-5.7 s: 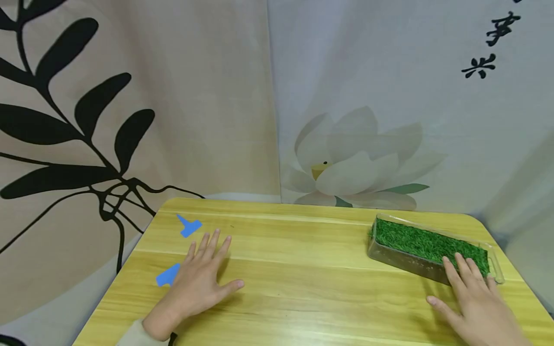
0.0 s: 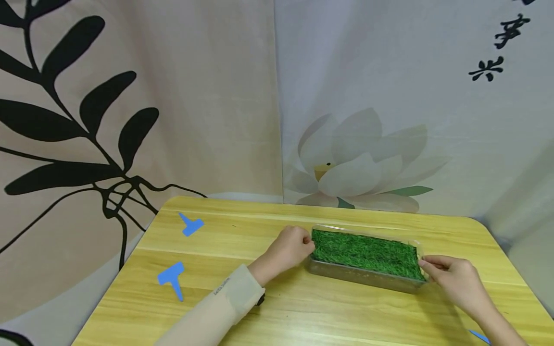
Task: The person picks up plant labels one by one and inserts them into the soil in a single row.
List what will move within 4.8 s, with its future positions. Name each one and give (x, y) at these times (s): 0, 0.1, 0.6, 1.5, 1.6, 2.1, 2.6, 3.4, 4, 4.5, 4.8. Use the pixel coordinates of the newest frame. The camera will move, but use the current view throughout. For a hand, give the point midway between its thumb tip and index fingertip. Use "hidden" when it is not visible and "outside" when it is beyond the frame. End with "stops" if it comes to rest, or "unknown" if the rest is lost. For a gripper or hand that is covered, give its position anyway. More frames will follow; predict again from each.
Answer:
clear planter box with green turf: (365, 259) (364, 258) (356, 260) (342, 263) (343, 263) (336, 266) (332, 269) (326, 275) (323, 280) stops
left hand: (304, 247) (303, 247) (294, 250) (282, 258) (281, 258) (275, 261) (270, 264) (262, 272) (258, 279) stops
right hand: (417, 258) (416, 258) (406, 261) (392, 266) (391, 266) (386, 269) (382, 273) (378, 279) (375, 284) stops

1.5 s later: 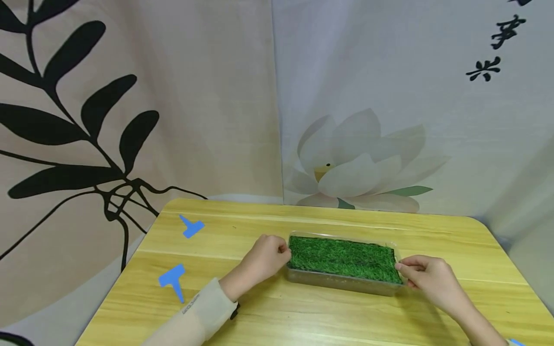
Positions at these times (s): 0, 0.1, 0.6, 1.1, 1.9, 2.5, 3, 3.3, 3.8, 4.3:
clear planter box with green turf: (343, 263) (343, 263) (337, 266) (333, 269) (327, 275) (324, 280) stops
left hand: (283, 258) (282, 259) (276, 261) (271, 265) (263, 273) (259, 279) stops
right hand: (393, 266) (392, 266) (386, 269) (383, 272) (379, 278) (376, 283) (376, 284) (376, 284) (376, 284) (384, 277)

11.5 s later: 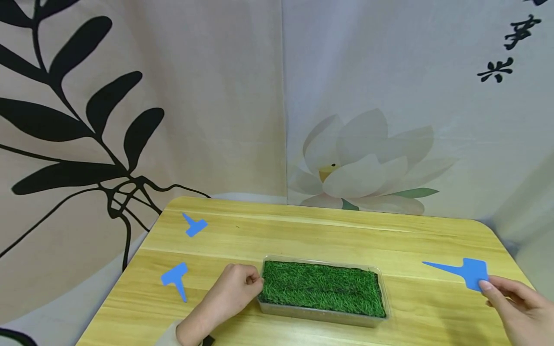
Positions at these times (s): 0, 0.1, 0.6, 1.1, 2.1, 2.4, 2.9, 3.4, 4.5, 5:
blue T-shaped plant label: (468, 272) (465, 271) (448, 268) (432, 267) (400, 273) (392, 276) (384, 280) (379, 283) (367, 287) (364, 287)
right hand: (482, 277) (478, 276) (461, 275) (443, 271) (411, 276) (403, 279) (393, 283) (388, 285) (374, 287) (369, 287)

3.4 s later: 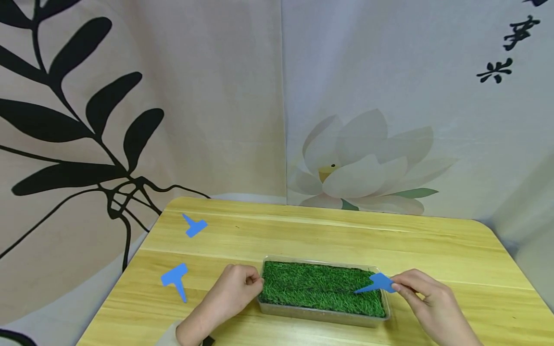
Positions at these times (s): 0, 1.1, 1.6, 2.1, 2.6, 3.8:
blue T-shaped plant label: (379, 284) (367, 287) (364, 287) (360, 288) stops
right hand: (388, 286) (374, 287) (369, 287) (363, 287) (360, 286) (385, 274)

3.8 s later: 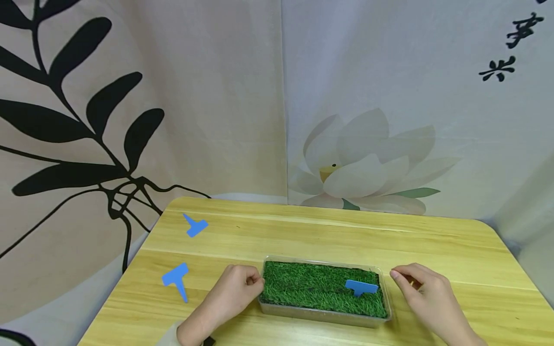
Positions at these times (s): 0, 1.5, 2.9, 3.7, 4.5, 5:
left hand: (257, 289) (258, 288) (211, 255) (179, 273) stops
right hand: (387, 274) (379, 294) stops

